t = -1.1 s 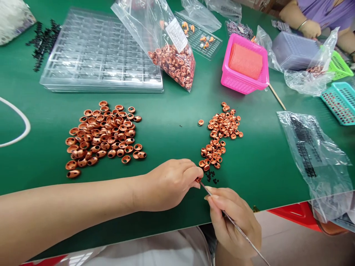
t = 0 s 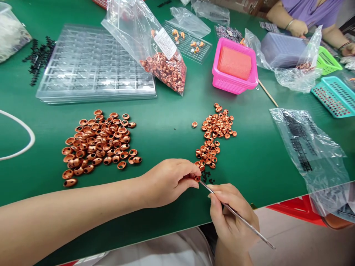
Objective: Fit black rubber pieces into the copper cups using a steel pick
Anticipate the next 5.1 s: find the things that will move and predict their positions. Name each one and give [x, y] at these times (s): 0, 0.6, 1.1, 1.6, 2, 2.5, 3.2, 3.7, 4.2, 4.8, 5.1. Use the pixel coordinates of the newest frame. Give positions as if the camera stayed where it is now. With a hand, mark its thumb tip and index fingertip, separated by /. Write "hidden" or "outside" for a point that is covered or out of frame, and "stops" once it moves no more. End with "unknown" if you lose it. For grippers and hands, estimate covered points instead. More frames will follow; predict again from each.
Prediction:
steel tweezers: [236, 214] [233, 217] [251, 209] [253, 207] [264, 219] [213, 230] [211, 224] [225, 230] [223, 224] [226, 223] [266, 217]
copper cup: [197, 178] [195, 179] [198, 179] [198, 181] [198, 182] [197, 193] [195, 197] [187, 189] [167, 175] [144, 160] [144, 160]
left hand: [197, 181]/[199, 180] [196, 179]/[197, 181] [198, 183]/[199, 182] [198, 185]/[199, 183] [199, 188]/[200, 186] [198, 200]/[198, 197] [198, 201]/[196, 205] [185, 191]/[187, 195] [166, 168]/[170, 162] [199, 168]/[200, 164] [196, 165]/[197, 162]
right hand: [214, 198]/[216, 196] [211, 201]/[210, 198] [231, 197]/[238, 200] [236, 197]/[241, 197] [253, 208]/[241, 201] [204, 201]/[196, 198] [200, 210]/[192, 206] [206, 203]/[203, 203] [210, 199]/[210, 200] [212, 198]/[211, 198] [253, 203]/[240, 194]

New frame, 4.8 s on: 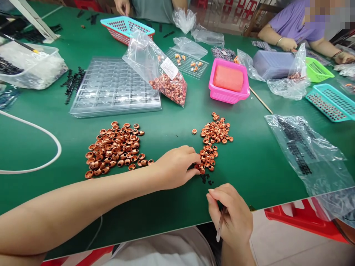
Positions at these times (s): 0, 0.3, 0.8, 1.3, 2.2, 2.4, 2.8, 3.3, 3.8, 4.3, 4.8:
steel tweezers: [222, 218] [257, 210] [250, 194] [248, 201] [245, 202] [246, 202] [246, 202] [245, 203] [244, 204] [243, 204] [242, 206]
copper cup: [197, 166] [194, 162] [197, 180] stops
left hand: [198, 170]/[200, 167] [196, 166]/[197, 164] [200, 184]/[206, 180] [195, 181]/[206, 179] [197, 181]/[205, 178] [197, 181]/[205, 178] [197, 182]/[205, 178] [197, 182]/[205, 179] stops
right hand: [211, 197]/[208, 194] [246, 198]/[234, 190] [252, 193]/[235, 186] [232, 195]/[231, 192] [229, 196]/[229, 193] [230, 196]/[232, 194] [230, 197]/[231, 193] [229, 199]/[230, 194] [228, 198]/[229, 194] [228, 200]/[228, 194] [225, 200]/[226, 195]

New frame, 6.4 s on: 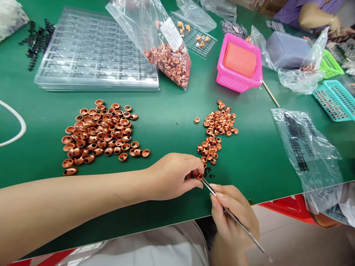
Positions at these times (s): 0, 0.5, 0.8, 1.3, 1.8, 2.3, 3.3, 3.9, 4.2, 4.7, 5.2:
steel tweezers: [236, 219] [237, 218] [236, 217] [236, 218] [233, 221] [225, 211] [234, 220] [234, 219] [235, 220] [233, 221] [233, 223]

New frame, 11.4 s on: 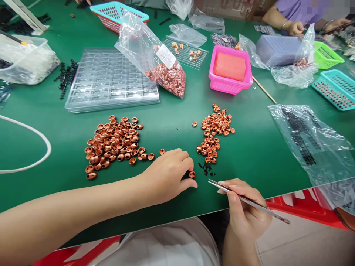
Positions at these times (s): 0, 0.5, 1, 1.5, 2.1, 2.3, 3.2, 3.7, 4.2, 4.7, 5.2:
steel tweezers: [248, 202] [249, 200] [250, 192] [248, 194] [248, 195] [247, 196] [241, 204] stops
copper cup: [192, 174] [192, 175] [198, 176] [203, 170] [203, 170] [203, 170] [203, 174] stops
left hand: [195, 182]/[188, 174] [191, 177]/[196, 179] [196, 178]/[200, 179] [201, 173]/[205, 172] [201, 172]/[205, 173] [202, 172]/[205, 173] [203, 176]/[207, 176] stops
right hand: [229, 192]/[233, 190] [230, 190]/[232, 188] [232, 186]/[234, 183] [228, 186]/[230, 182] [227, 187]/[230, 184] [227, 188]/[229, 184] [220, 190]/[222, 187] [218, 191]/[220, 186] stops

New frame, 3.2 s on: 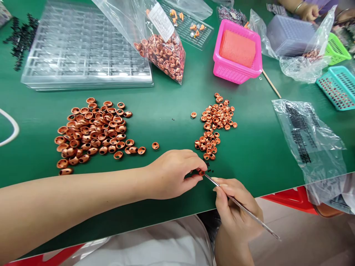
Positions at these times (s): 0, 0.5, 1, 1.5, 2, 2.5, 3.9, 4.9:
steel tweezers: [242, 207] [240, 207] [239, 209] [240, 209] [240, 208] [240, 208] [254, 203] [258, 207]
left hand: [201, 174]/[205, 174] [201, 174]/[205, 174] [200, 173]/[205, 173] [200, 173]/[205, 173] [201, 174]/[205, 174] [201, 175]/[205, 174] [206, 180]/[209, 181] [200, 177]/[203, 178]
right hand: [218, 189]/[222, 188] [216, 190]/[220, 188] [216, 190]/[218, 188] [216, 190]/[219, 188] [215, 190]/[219, 187] [215, 189]/[219, 187] [231, 191]/[239, 191] [234, 192]/[242, 192]

